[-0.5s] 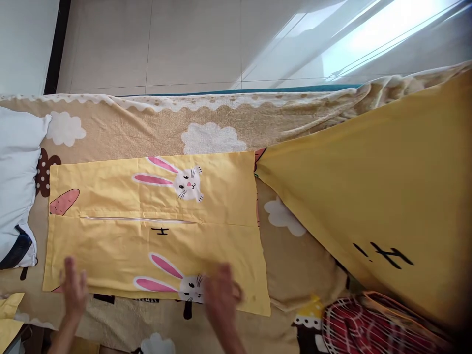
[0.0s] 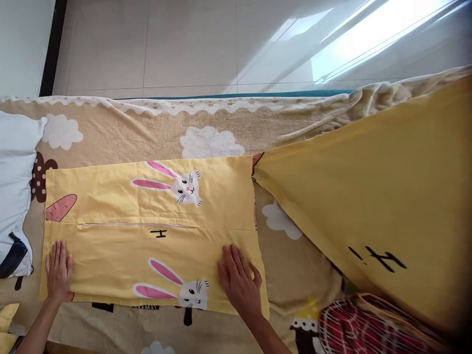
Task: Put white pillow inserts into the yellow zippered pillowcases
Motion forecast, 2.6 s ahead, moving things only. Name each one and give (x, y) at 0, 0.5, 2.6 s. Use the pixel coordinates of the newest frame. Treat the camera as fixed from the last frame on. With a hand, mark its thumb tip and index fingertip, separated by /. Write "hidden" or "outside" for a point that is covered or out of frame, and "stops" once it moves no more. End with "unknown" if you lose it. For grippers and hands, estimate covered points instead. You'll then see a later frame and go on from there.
white pillow insert: (16, 191) (16, 191) (160, 306)
left hand: (70, 256)/(63, 241) (92, 187)/(85, 174) unknown
right hand: (221, 262)/(225, 244) (165, 183)/(166, 169) outside/(89, 323)

